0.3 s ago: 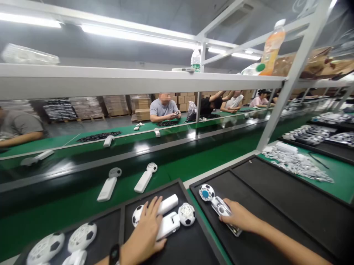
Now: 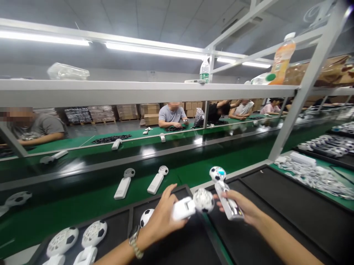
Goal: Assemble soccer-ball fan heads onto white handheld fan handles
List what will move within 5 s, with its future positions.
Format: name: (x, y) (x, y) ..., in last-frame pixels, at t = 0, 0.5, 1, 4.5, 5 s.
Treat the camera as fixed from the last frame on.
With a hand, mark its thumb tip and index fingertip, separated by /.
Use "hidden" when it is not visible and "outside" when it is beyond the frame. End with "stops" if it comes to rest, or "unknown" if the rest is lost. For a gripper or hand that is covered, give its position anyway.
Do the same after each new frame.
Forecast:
white soccer-ball handheld fan: (192, 205) (197, 163) (193, 156) (278, 176) (287, 167)
white soccer-ball handheld fan: (226, 194) (235, 157) (226, 166) (301, 169) (294, 169)
left hand: (184, 220)/(180, 208) (191, 159)/(198, 158) (190, 158)/(194, 158) (251, 187)/(250, 186) (219, 167)/(214, 163)
right hand: (219, 194)/(219, 194) (240, 161)/(229, 155) (227, 165)/(222, 160) (278, 200)/(256, 174) (287, 181)/(291, 177)

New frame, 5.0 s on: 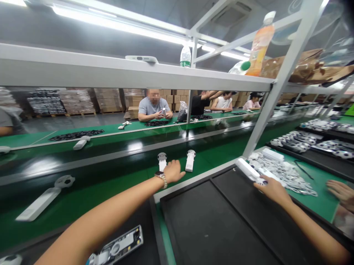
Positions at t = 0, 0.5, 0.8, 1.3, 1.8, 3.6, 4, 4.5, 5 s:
white soccer-ball handheld fan: (252, 173) (248, 180) stops
white soccer-ball handheld fan: (261, 171) (260, 168) (261, 168) (256, 176) (252, 173) stops
white soccer-ball handheld fan: (162, 161) (172, 157) (173, 156) (189, 153) (197, 154) (109, 145) hidden (143, 166) (157, 156)
white soccer-ball handheld fan: (190, 160) (190, 160) (190, 160) (190, 160) (190, 160) (198, 146) (190, 153) (191, 170) (181, 168)
left hand: (186, 172)/(182, 166) (174, 166)/(171, 163) (175, 164)/(172, 164) (182, 159)/(185, 163) (186, 173)/(187, 177) (155, 165)/(161, 168) (162, 171)/(166, 168) (157, 168)/(166, 168) (161, 167)/(169, 166)
right hand: (255, 182)/(259, 177) (259, 167)/(266, 171) (261, 171)/(269, 175) (246, 171)/(251, 171) (245, 169)/(249, 166) (210, 149)/(209, 150) (214, 169)/(211, 156) (195, 165)/(190, 163) (188, 165)/(180, 166)

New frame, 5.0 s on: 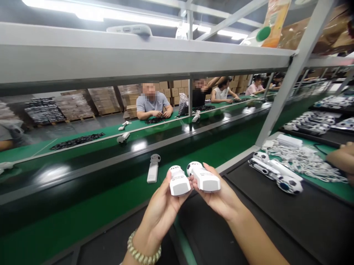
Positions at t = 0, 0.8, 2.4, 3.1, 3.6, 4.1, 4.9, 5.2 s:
white soccer-ball handheld fan: hidden hidden (135, 256) outside outside (151, 236) (192, 187) (195, 181)
white soccer-ball handheld fan: (179, 181) (176, 176) (249, 175) (253, 182) stops
white soccer-ball handheld fan: (203, 177) (200, 178) (261, 176) stops
white soccer-ball handheld fan: (153, 169) (153, 169) (153, 169) (152, 159) hidden hidden (138, 195) (129, 197)
left hand: (172, 173)/(180, 169) (186, 185)/(185, 168) (204, 228)/(207, 204) (160, 176)/(151, 166) (68, 189)/(85, 182) (108, 175)/(120, 168) (168, 175)/(166, 174) (171, 180)/(170, 173)
right hand: (203, 166)/(193, 168) (199, 183)/(198, 171) (247, 179)/(247, 172) (171, 155)/(172, 161) (130, 243)/(137, 226) unknown

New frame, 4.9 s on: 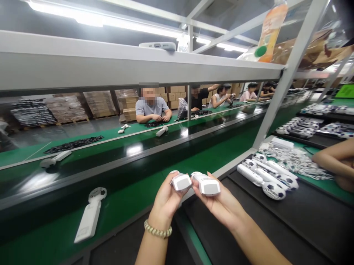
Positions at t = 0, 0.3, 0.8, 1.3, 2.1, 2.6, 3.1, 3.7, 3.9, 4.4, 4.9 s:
white soccer-ball handheld fan: (205, 183) (210, 177) (248, 177) (258, 187) stops
white soccer-ball handheld fan: (181, 181) (177, 181) (186, 183) (206, 180) (278, 189) (224, 179) (206, 178) (223, 178) (270, 173) (351, 201) outside
white soccer-ball handheld fan: (90, 215) (90, 215) (90, 215) (90, 215) (150, 188) (196, 186) (194, 183) (192, 178) (195, 177) (214, 184) (273, 248)
left hand: (180, 173)/(178, 173) (184, 178)/(182, 171) (188, 177)/(187, 172) (213, 182)/(209, 174) (150, 174)/(151, 176) (187, 165)/(190, 166) unknown
right hand: (207, 175)/(196, 174) (205, 175)/(202, 172) (247, 181)/(250, 180) (208, 203)/(198, 184) (244, 161)/(233, 159) (218, 165)/(214, 163) (207, 167)/(200, 167) (214, 179)/(212, 174) (256, 168)/(258, 168) (327, 186)/(336, 193) outside/(257, 207)

